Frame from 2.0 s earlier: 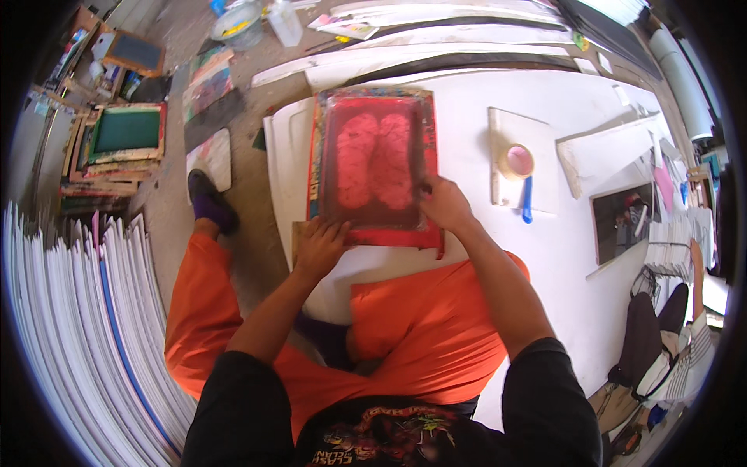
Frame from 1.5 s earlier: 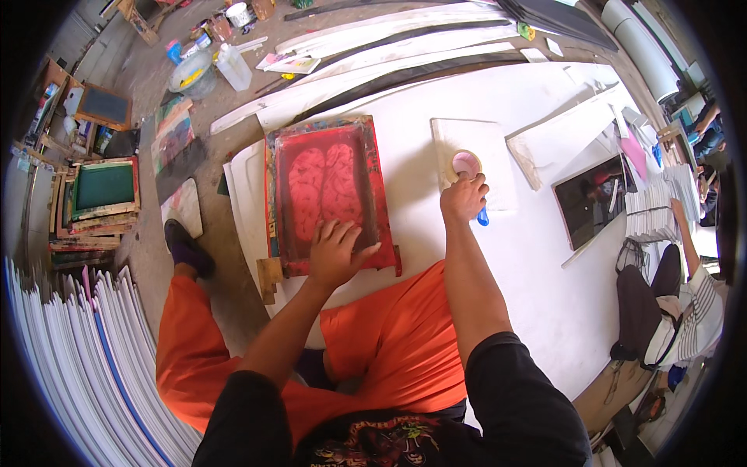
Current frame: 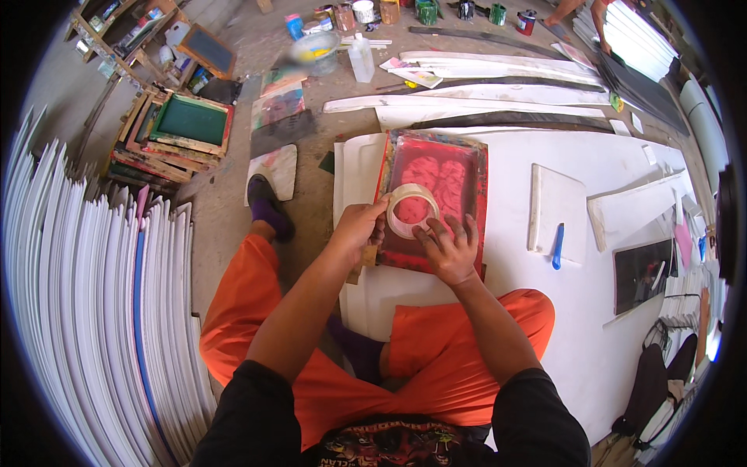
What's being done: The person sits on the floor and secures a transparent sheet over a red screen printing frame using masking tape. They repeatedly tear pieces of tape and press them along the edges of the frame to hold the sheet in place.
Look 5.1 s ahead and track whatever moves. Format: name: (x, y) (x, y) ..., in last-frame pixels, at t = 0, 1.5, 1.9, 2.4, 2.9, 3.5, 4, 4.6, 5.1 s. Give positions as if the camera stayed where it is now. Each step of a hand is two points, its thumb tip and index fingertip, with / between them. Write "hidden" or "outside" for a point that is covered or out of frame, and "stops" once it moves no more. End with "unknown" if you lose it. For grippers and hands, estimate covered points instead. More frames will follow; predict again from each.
roll of clear tape: (412, 211) (434, 224) (443, 221) (457, 228) (487, 240) (491, 251) (482, 228) (498, 223) (498, 224)
left hand: (385, 194)/(384, 217) (401, 204)/(409, 212) (420, 202)/(420, 214) (410, 204)/(407, 217) (372, 210)/(372, 219) (371, 221)/(366, 224) (360, 224)/(357, 228) stops
right hand: (427, 239)/(420, 227) (451, 233)/(446, 214) (454, 233)/(453, 212) (470, 242)/(460, 217) (482, 259)/(486, 227) (484, 268)/(488, 243) (477, 244)/(485, 228) (491, 225)/(506, 204) (556, 236)/(566, 239)

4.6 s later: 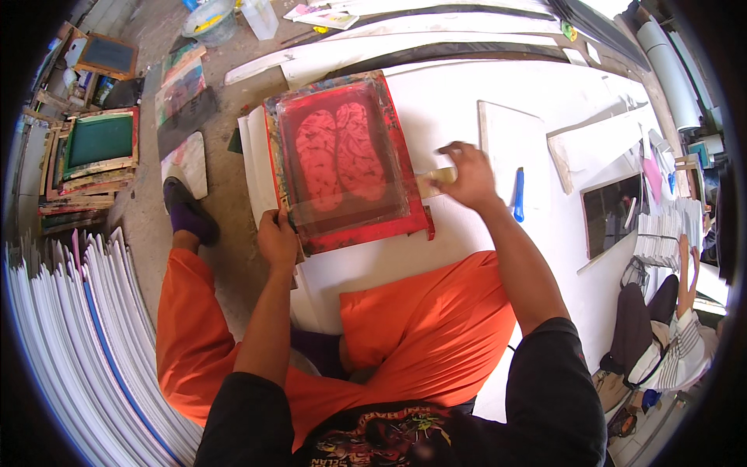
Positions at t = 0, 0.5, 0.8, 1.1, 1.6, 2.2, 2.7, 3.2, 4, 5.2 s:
roll of clear tape: (441, 177) (442, 178) (442, 178) (442, 178) (442, 178) (442, 179) (467, 141) (464, 152) stops
blue utility knife: (518, 194) (518, 178) (495, 172) (427, 190) (416, 188) (434, 188) (474, 136) (437, 171) (424, 187) (424, 187)
strip of clear tape: hidden hidden hidden hidden hidden hidden (324, 193) (305, 153) (281, 164) (370, 252)
left hand: (281, 208)/(279, 214) (282, 206)/(279, 213) (285, 205)/(282, 211) (283, 206)/(280, 210) (284, 207)/(282, 210) (279, 201)/(277, 207) (275, 186)/(273, 192) (301, 137)/(295, 151) (220, 127)/(227, 140) (277, 232)/(263, 225)
right hand: (434, 180)/(449, 152) (513, 177)/(525, 180) (504, 159)/(504, 161) (433, 199)/(432, 176) (419, 199)/(421, 192) (432, 204)/(441, 177) (470, 161)/(484, 137) (428, 182)/(440, 161) (327, 194)/(329, 186) (349, 246)/(362, 240)

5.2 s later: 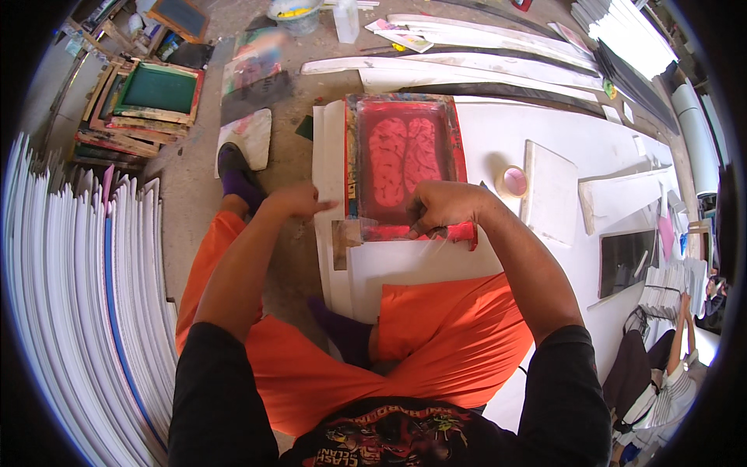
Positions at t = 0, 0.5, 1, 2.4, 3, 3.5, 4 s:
strip of clear tape: (430, 245) (422, 231) (415, 220) (419, 212) (416, 194) (406, 221) (407, 223)
left hand: (336, 216)/(319, 208) (416, 244)/(402, 239) (403, 232)/(396, 227) (380, 233)/(377, 230) (367, 198)/(366, 191) (351, 226)/(355, 220) (355, 230)/(358, 222)
right hand: (413, 236)/(424, 234) (423, 235)/(432, 236) (417, 215)/(422, 219) (455, 214)/(456, 208) (465, 187)/(466, 184) (457, 213)/(461, 214) (459, 223)/(462, 223)

